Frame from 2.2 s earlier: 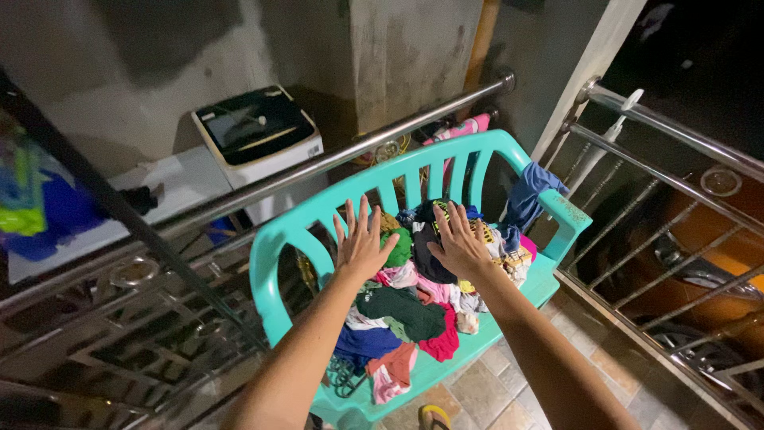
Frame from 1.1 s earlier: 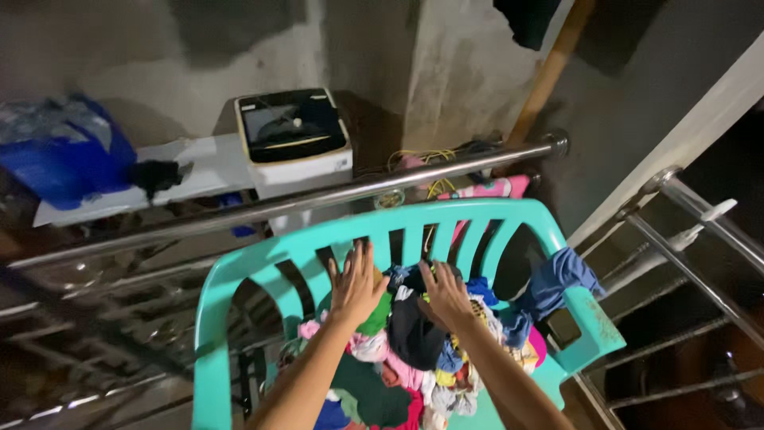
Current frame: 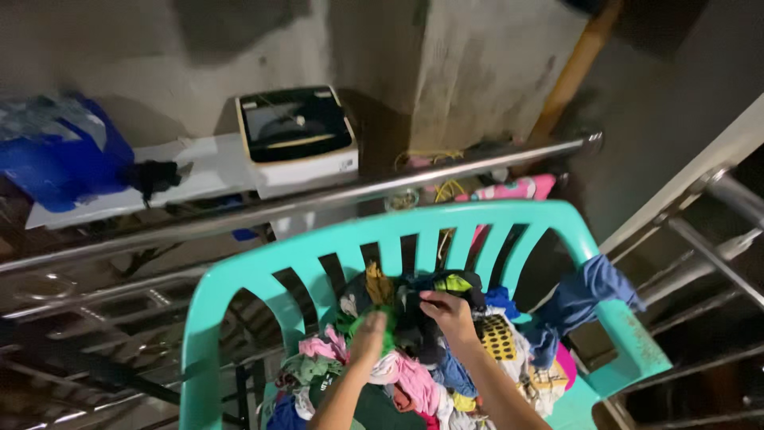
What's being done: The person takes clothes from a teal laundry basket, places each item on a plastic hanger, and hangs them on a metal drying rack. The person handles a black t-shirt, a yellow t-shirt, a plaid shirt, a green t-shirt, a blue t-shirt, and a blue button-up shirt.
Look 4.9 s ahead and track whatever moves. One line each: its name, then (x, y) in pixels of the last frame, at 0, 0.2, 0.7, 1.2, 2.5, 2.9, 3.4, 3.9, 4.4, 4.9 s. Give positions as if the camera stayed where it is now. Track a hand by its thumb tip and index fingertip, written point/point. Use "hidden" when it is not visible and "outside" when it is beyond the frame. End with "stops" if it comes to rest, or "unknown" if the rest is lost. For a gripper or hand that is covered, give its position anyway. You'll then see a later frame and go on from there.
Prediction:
black tank top with neon print: (430, 313) (400, 322) (280, 337) (130, 395) outside outside outside outside outside outside
left hand: (382, 313)/(369, 311) (363, 299)/(372, 293) (252, 362)/(281, 330) (107, 368)/(145, 306) outside outside outside outside (101, 346)/(126, 327) (193, 322)/(213, 310)
right hand: (424, 305)/(422, 299) (389, 349)/(384, 344) (354, 300)/(340, 291) (226, 352)/(227, 313) outside outside/(10, 107) outside outside outside outside/(354, 427)

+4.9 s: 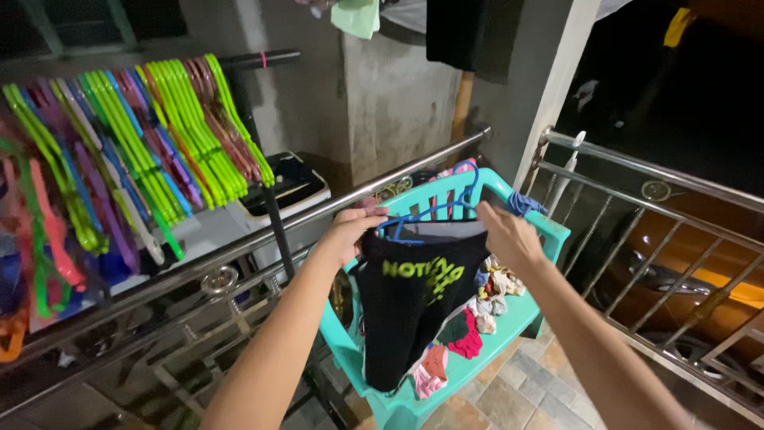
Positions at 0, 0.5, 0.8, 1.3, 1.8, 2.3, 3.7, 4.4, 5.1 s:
black tank top with neon print: (415, 299) (434, 294) (431, 287) (344, 341) outside outside hidden hidden hidden
blue plastic hanger: (436, 215) (436, 194) (413, 190) (324, 241) (102, 383) outside hidden hidden hidden
left hand: (381, 221)/(386, 214) (393, 211)/(388, 197) (375, 198)/(366, 195) (291, 252)/(280, 247) (87, 391)/(84, 374) outside unknown
right hand: (494, 229)/(484, 215) (478, 196)/(473, 190) (465, 176)/(462, 168) (380, 238)/(377, 224) (196, 355)/(203, 335) outside outside (405, 352)/(406, 317) (495, 280)/(487, 266)

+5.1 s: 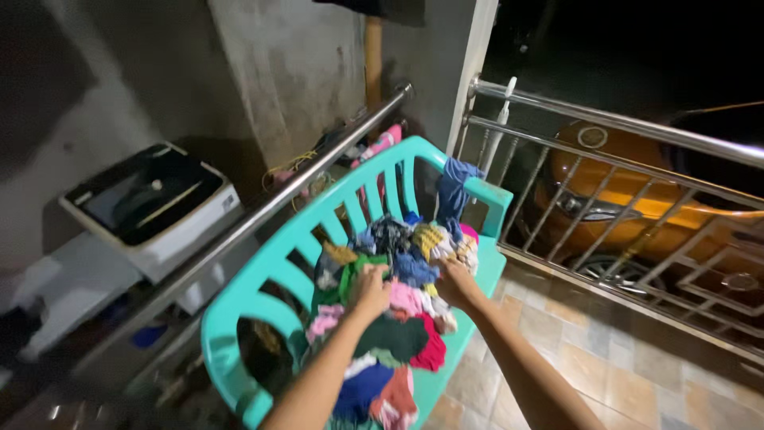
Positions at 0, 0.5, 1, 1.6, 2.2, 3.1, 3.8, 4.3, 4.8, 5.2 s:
yellow number 45 jersey: (431, 241) (426, 239) (419, 238) (399, 255) (348, 269) outside outside outside outside (294, 408)
lime green plastic hanger: hidden hidden hidden hidden hidden outside outside outside (145, 268) (248, 326)
left hand: (388, 284)/(384, 271) (411, 257)/(410, 245) (413, 252)/(408, 237) (382, 196)/(402, 209) (319, 250)/(324, 217) outside (85, 423)/(91, 355) (98, 384)/(99, 323) (191, 330)/(197, 308) (206, 317)/(221, 290)
right hand: (443, 276)/(432, 260) (436, 246)/(436, 231) (415, 250)/(430, 230) (414, 276)/(404, 265) (371, 207)/(365, 185) (141, 413)/(114, 425) outside/(43, 169) outside (244, 271)/(243, 271) (336, 287)/(325, 277)

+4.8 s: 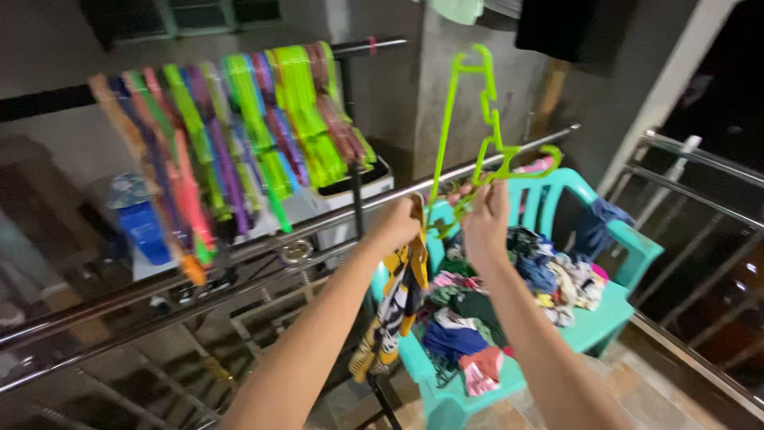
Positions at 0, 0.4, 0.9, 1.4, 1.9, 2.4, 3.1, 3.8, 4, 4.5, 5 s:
yellow number 45 jersey: (396, 299) (463, 291) (510, 282) (510, 292) (463, 268) (313, 336) outside outside outside outside hidden
lime green plastic hanger: (477, 149) (497, 202) (559, 193) (536, 188) (478, 162) (288, 209) outside outside outside outside hidden
left hand: (414, 223)/(417, 214) (431, 215)/(440, 205) (459, 209)/(461, 204) (487, 195)/(479, 198) (427, 172)/(423, 164) (247, 236)/(243, 222) outside outside outside outside (250, 308)/(258, 284)
right hand: (478, 187)/(479, 187) (524, 219)/(518, 211) (604, 216)/(600, 194) (561, 199)/(560, 182) (521, 164)/(526, 171) (372, 189)/(375, 187) outside outside outside outside (284, 307)/(294, 282)

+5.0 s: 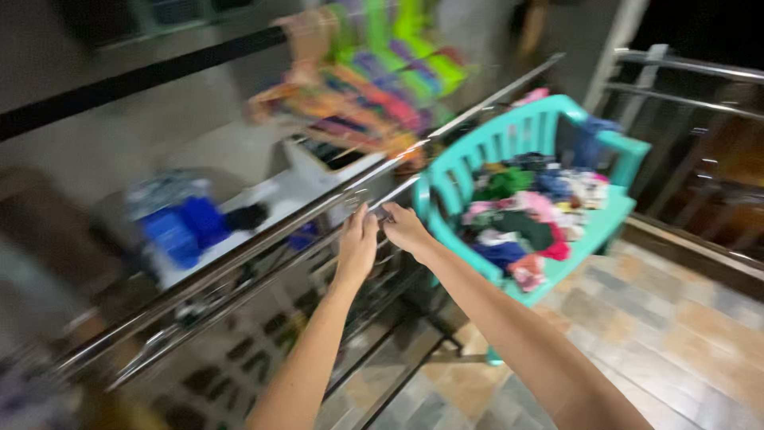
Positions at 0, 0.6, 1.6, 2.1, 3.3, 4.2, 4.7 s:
black plaid shirt: (531, 165) (531, 165) (512, 180) (510, 157) (546, 148) (526, 184) (530, 159)
left hand: (371, 219)/(364, 206) (518, 192)/(511, 183) (510, 190)/(506, 181) (515, 174)/(505, 164) (548, 74)/(529, 90) (494, 92)/(475, 104) (489, 105)/(476, 105)
right hand: (385, 223)/(385, 205) (553, 205)/(550, 195) (525, 180)/(522, 176) (520, 144)/(516, 147) (562, 76)/(554, 70) (557, 163)/(565, 153) (603, 105)/(602, 93)

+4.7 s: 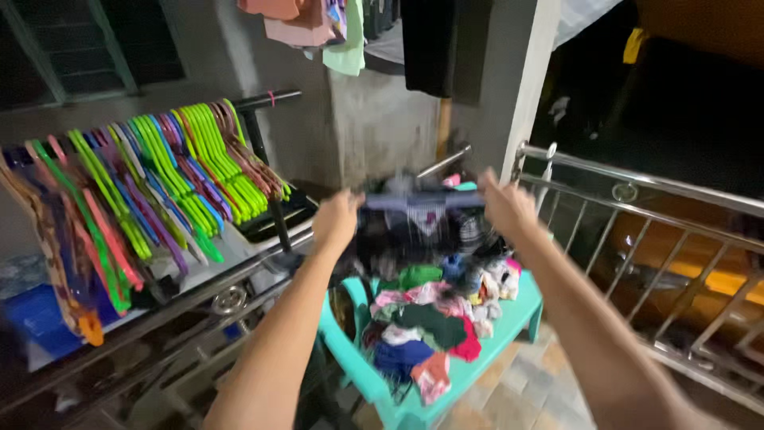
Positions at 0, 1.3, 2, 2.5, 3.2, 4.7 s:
black plaid shirt: (420, 236) (346, 269) (337, 248) (392, 255) (463, 266) (410, 272)
lime green plastic hanger: (263, 167) (263, 167) (270, 110) (383, 148) (464, 182) (467, 167)
left hand: (362, 181)/(353, 178) (299, 211)/(286, 219) (309, 200)/(286, 192) (335, 179)/(335, 189) (435, 177)/(427, 185) (428, 159)/(425, 140)
right hand: (489, 184)/(489, 171) (315, 135)/(320, 138) (307, 137)/(313, 133) (433, 162)/(429, 163) (499, 183)/(496, 180) (410, 266)/(408, 275)

